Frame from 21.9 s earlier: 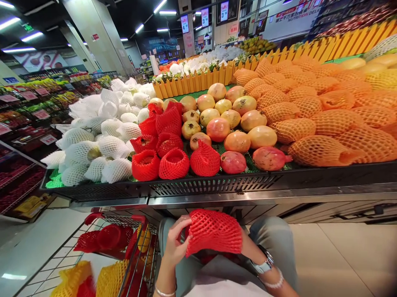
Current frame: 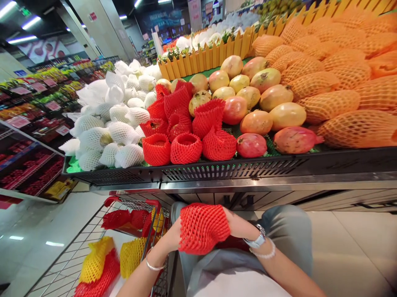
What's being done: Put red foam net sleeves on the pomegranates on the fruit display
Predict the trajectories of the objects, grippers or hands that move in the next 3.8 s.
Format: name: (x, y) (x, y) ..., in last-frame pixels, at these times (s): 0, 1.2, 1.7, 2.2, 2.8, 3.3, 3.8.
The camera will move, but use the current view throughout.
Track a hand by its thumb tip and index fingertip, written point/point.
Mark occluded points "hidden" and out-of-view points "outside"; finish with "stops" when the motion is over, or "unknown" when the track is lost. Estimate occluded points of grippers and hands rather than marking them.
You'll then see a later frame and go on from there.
red foam net sleeve: (203, 227) (208, 223) (212, 216) (204, 222) (217, 228) (220, 227) (259, 216)
left hand: (195, 231)/(199, 215) (208, 243)/(203, 210) (205, 235)/(205, 218) (219, 242)/(226, 234) (195, 215)/(198, 207) (198, 209)/(200, 199) (184, 114)/(185, 101)
right hand: (210, 222)/(206, 220) (203, 214)/(197, 217) (210, 202)/(200, 193) (214, 239)/(208, 222) (222, 226)/(207, 228) (215, 237)/(204, 243) (246, 216)/(231, 218)

